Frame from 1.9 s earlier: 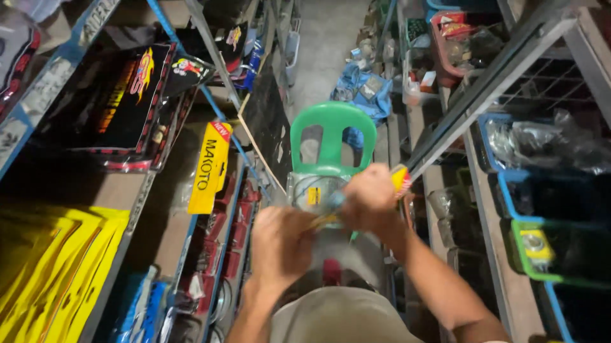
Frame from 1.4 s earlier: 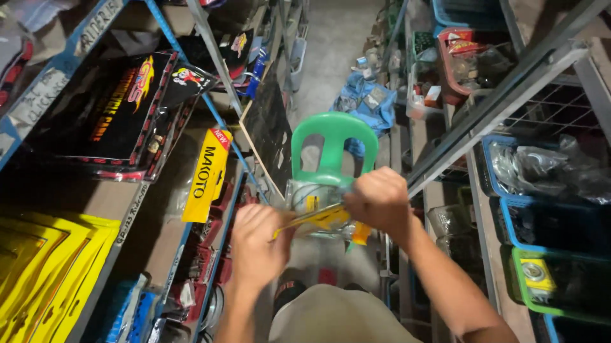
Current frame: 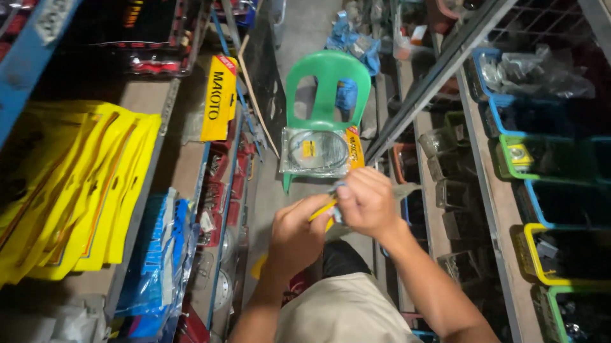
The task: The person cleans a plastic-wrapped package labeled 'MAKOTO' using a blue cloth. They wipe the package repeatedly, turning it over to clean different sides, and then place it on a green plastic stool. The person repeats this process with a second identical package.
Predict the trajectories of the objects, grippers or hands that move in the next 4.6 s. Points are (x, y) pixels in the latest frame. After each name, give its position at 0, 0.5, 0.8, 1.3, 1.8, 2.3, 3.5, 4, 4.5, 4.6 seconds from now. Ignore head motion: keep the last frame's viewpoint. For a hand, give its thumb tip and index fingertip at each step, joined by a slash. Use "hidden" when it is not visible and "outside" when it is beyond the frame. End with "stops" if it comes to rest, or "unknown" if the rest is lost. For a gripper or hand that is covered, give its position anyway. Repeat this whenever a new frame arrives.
MAKOTO plastic cable package: (334, 204) (343, 136) (349, 92) (330, 97) (306, 147) (327, 163) (345, 118) (331, 135) (282, 190) (289, 188)
small blue cloth: (338, 202) (348, 118) (353, 76) (370, 50) (348, 100) (380, 156) (409, 103) (337, 104) (299, 184) (294, 210)
left hand: (332, 208)/(333, 198) (307, 145)/(310, 128) (328, 106)/(338, 86) (280, 106)/(279, 101) (257, 158)/(257, 152) (334, 225)/(332, 219) (343, 170)/(335, 130) (344, 199)/(338, 166) (274, 224)/(291, 201) (279, 229)/(289, 210)
right hand: (343, 186)/(350, 199) (362, 111)/(366, 120) (355, 73)/(357, 77) (369, 52)/(378, 59) (348, 97)/(354, 100) (407, 131)/(378, 128) (413, 107)/(407, 87) (343, 127)/(329, 100) (312, 232)/(295, 200) (308, 252)/(292, 219)

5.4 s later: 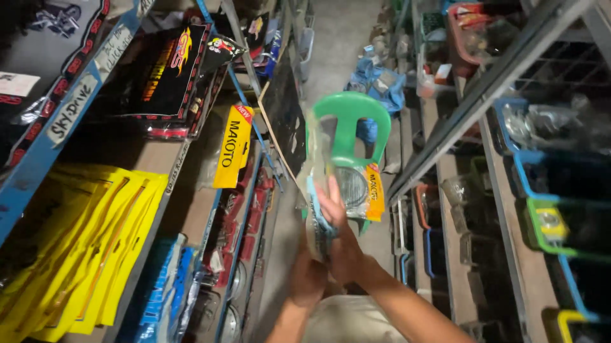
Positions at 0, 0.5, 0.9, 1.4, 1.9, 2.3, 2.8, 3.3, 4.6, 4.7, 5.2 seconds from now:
MAKOTO plastic cable package: (315, 191) (323, 164) (320, 180) (306, 226) (306, 249) (322, 225) (346, 153) (367, 138) (325, 208) (328, 193) (333, 118)
small blue cloth: (321, 212) (329, 179) (319, 202) (312, 237) (302, 275) (325, 254) (356, 174) (374, 170) (321, 234) (329, 231) (334, 148)
left hand: (321, 247)/(321, 215) (327, 208)/(334, 188) (298, 218)/(311, 196) (293, 282)/(298, 248) (302, 306)/(315, 282) (321, 285)/(317, 246) (358, 200)/(347, 170) (382, 183)/(373, 151) (313, 255)/(321, 216) (327, 239)/(331, 205) (330, 144)/(332, 129)
right hand: (327, 231)/(317, 196) (356, 221)/(330, 183) (349, 233)/(328, 207) (327, 264)/(312, 236) (315, 307)/(318, 265) (324, 297)/(326, 255) (354, 201)/(354, 165) (371, 192)/(366, 170) (322, 276)/(325, 238) (330, 251)/(333, 218) (334, 156)/(337, 132)

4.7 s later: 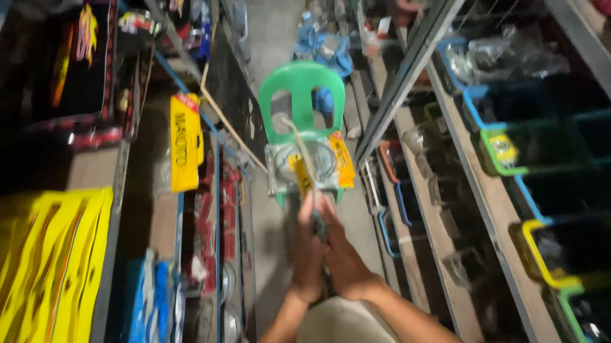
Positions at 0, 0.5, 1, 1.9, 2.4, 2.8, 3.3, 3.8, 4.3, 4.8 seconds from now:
MAKOTO plastic cable package: (309, 183) (299, 99) (311, 35) (317, 113) (323, 164) (314, 115) (320, 68) (313, 132) (301, 221) (325, 184)
small blue cloth: (318, 223) (306, 132) (311, 135) (321, 140) (333, 191) (329, 143) (323, 80) (314, 110) (302, 219) (329, 177)
left hand: (319, 235)/(315, 196) (301, 128)/(300, 111) (310, 56)/(315, 45) (315, 155)/(311, 136) (333, 199)/(329, 165) (309, 152)/(310, 127) (312, 89)/(313, 75) (304, 145)/(307, 122) (293, 246)/(292, 208) (318, 205)/(320, 179)
right hand: (323, 244)/(320, 208) (308, 140)/(306, 113) (316, 74)/(321, 45) (320, 154)/(324, 122) (335, 223)/(338, 183) (313, 174)/(317, 132) (328, 114)/(331, 79) (315, 139)/(307, 109) (303, 239)/(299, 199) (328, 189)/(324, 159)

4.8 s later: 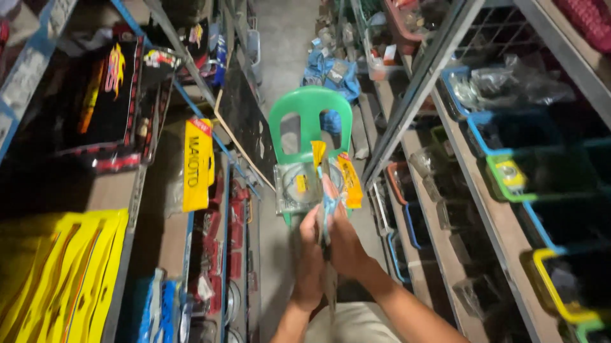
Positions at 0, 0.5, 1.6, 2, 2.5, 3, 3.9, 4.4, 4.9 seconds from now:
MAKOTO plastic cable package: (325, 214) (323, 127) (326, 87) (331, 118) (329, 162) (319, 221) (338, 208) (344, 159) (322, 209)
small blue cloth: (328, 207) (326, 133) (331, 127) (332, 154) (333, 198) (324, 272) (344, 246) (353, 182) (347, 239)
left hand: (316, 236)/(320, 208) (319, 152)/(318, 131) (329, 103)/(327, 84) (336, 143)/(327, 122) (324, 204)/(326, 175) (315, 266)/(310, 223) (340, 266)/(337, 221) (360, 216)/(352, 186) (350, 268)/(337, 232)
right hand: (327, 220)/(324, 188) (327, 153)/(321, 130) (332, 141)/(333, 128) (335, 166)/(327, 160) (337, 217)/(333, 193) (325, 286)/(327, 239) (341, 261)/(351, 222) (355, 201)/(341, 191) (347, 228)/(325, 214)

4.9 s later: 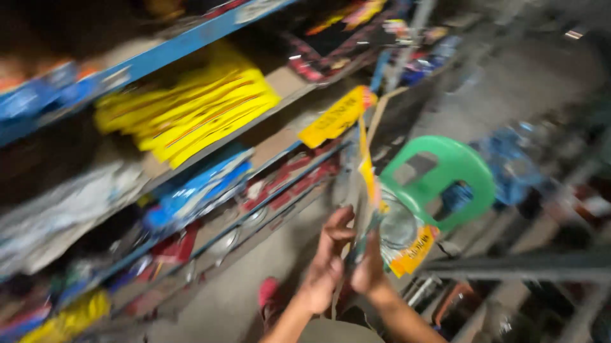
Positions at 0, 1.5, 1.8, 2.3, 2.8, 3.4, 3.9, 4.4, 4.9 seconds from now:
MAKOTO plastic cable package: (365, 205) (207, 318) (277, 255) (325, 221) (319, 171) (371, 96) (388, 75) (374, 73) (391, 44)
small blue cloth: (359, 248) (248, 278) (310, 250) (378, 279) (379, 226) (425, 125) (409, 120) (381, 106) (410, 176)
left hand: (339, 259)/(357, 229) (249, 309)/(244, 282) (286, 267)/(289, 260) (292, 251)/(286, 232) (285, 232)/(277, 221) (364, 141)/(361, 138) (361, 118)/(360, 123) (337, 105)/(329, 105) (381, 159)/(381, 159)
right hand: (367, 240)/(363, 214) (247, 290)/(243, 258) (309, 258)/(306, 243) (366, 248)/(362, 258) (372, 202)/(369, 198) (419, 104)/(408, 113) (401, 97)/(398, 109) (375, 83)/(373, 91) (412, 161)/(407, 165)

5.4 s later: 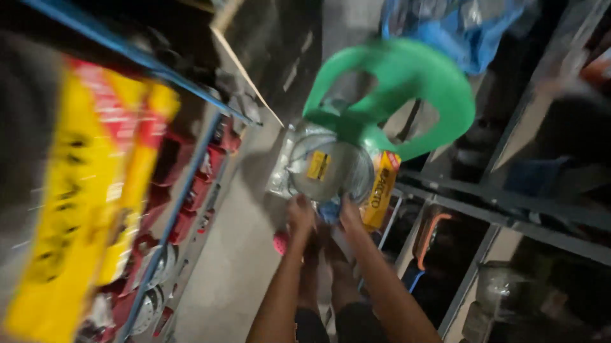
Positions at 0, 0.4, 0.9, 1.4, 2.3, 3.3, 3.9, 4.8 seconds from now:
small blue cloth: (329, 211) (330, 212) (333, 222) (332, 217) (337, 213) (355, 239) (344, 226) (379, 226)
MAKOTO plastic cable package: (332, 173) (341, 171) (351, 171) (343, 173) (339, 173) (328, 178) (332, 179) (326, 190)
left hand: (308, 201)/(302, 197) (287, 190)/(268, 191) (287, 188)/(282, 188) (287, 192)/(272, 187) (286, 187)/(283, 186) (298, 206)/(292, 199) (339, 210)/(328, 213) (302, 213)/(290, 196)
right hand: (347, 193)/(344, 202) (347, 187)/(341, 194) (345, 202)/(340, 208) (350, 201)/(346, 201) (354, 194)/(345, 194) (359, 215)/(358, 210) (333, 226)/(347, 223) (396, 207)/(387, 221)

